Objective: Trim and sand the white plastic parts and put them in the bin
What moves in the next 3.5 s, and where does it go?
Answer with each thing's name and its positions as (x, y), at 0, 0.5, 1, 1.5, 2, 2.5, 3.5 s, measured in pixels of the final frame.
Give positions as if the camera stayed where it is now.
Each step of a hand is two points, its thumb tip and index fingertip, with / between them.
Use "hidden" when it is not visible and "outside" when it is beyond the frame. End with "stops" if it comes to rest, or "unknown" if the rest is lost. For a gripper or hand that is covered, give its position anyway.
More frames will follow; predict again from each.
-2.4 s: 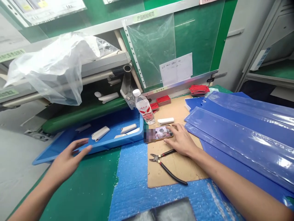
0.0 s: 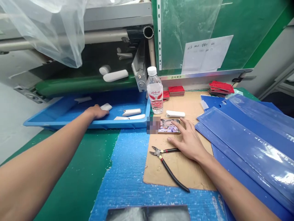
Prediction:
black-handled cutting pliers: (166, 161) (166, 161) (166, 161) (166, 161) (166, 161) (166, 161) (162, 157)
bunch of white plastic parts: (105, 108) (106, 109) (102, 108) (97, 106) (96, 133) (107, 152) (113, 155)
right hand: (170, 138)/(171, 121) (169, 139)/(173, 119) (169, 141)/(171, 121) (167, 145)/(166, 124) (169, 140)/(168, 125) (175, 181)/(166, 151) (160, 160)/(155, 150)

